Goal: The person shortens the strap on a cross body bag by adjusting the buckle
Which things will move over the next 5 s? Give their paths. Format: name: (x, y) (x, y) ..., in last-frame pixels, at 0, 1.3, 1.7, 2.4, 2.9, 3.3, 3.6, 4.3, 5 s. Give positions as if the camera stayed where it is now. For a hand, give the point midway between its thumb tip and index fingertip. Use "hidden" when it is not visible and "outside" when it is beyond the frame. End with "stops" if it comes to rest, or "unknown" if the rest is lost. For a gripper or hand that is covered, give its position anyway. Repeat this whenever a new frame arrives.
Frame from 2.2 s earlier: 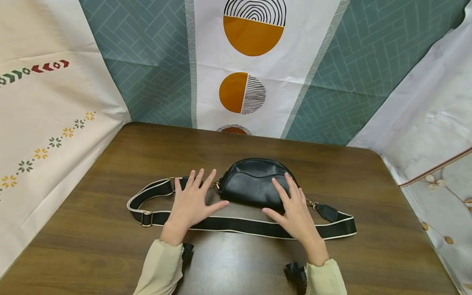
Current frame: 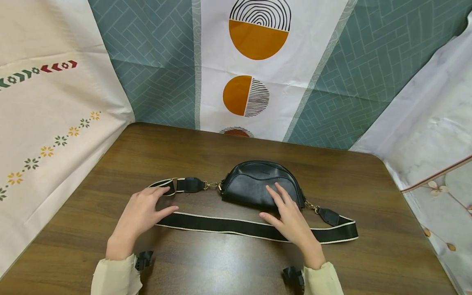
black cross body bag strap with gold buckle: (171, 220) (171, 220) (171, 220) (149, 218) (154, 216) (161, 215) (167, 215) (189, 210) (207, 208)
left hand: (170, 199) (149, 218) (149, 219) (150, 219) (155, 217) (163, 215) (169, 213) (192, 208) (209, 207)

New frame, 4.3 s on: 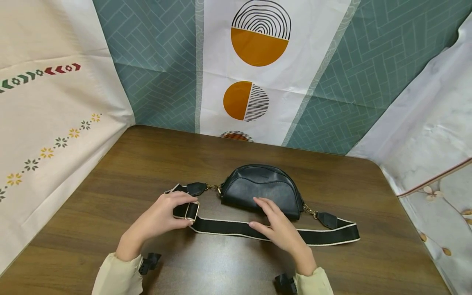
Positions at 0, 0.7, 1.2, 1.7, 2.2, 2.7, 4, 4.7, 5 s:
black cross body bag strap with gold buckle: (192, 211) (209, 209) (219, 209) (226, 211) (231, 212) stops
left hand: (192, 211) (209, 209) (221, 211) (227, 211) (232, 212) stops
right hand: (249, 212) (242, 212) (237, 212) (234, 212) (233, 215) (233, 215) (246, 222) (244, 218) (243, 218)

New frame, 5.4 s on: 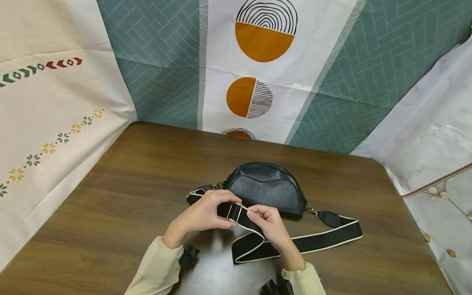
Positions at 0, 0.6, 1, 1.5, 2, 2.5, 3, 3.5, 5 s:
left hand: (236, 214) (240, 220) (237, 220) (236, 218) (237, 220) (240, 223) stops
right hand: (245, 215) (243, 216) (249, 220) (248, 220) (243, 219) (241, 219) (248, 224) (247, 225) (248, 229)

